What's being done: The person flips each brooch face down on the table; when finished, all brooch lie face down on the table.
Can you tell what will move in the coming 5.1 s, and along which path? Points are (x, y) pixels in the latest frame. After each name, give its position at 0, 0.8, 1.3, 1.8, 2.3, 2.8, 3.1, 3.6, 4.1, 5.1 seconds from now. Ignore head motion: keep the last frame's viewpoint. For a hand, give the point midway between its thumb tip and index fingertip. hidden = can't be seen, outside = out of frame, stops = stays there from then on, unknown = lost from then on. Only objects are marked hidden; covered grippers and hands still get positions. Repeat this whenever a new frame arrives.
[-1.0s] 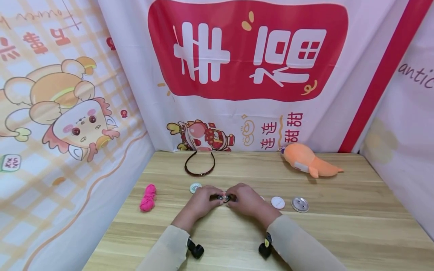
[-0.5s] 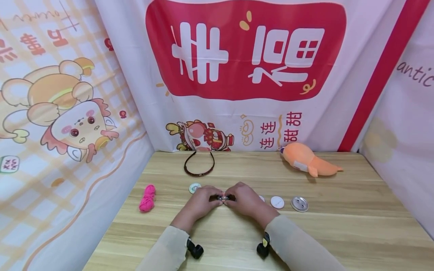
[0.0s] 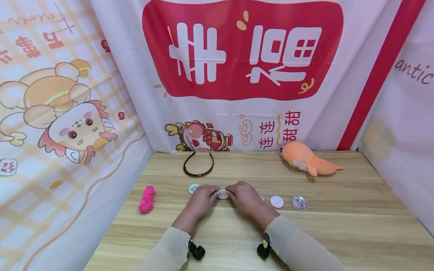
round brooch with pale green front: (194, 189) (194, 189) (194, 189) (194, 189) (194, 189) (194, 189) (194, 189) (198, 193) (205, 199) (206, 200)
left hand: (218, 191) (219, 193) (219, 195) (219, 196) (217, 196) (194, 187) (193, 189) (197, 193) (203, 200) (202, 201)
right hand: (222, 191) (222, 194) (222, 197) (223, 198) (223, 198) (223, 197) (223, 197) (223, 197) (223, 198) (206, 200)

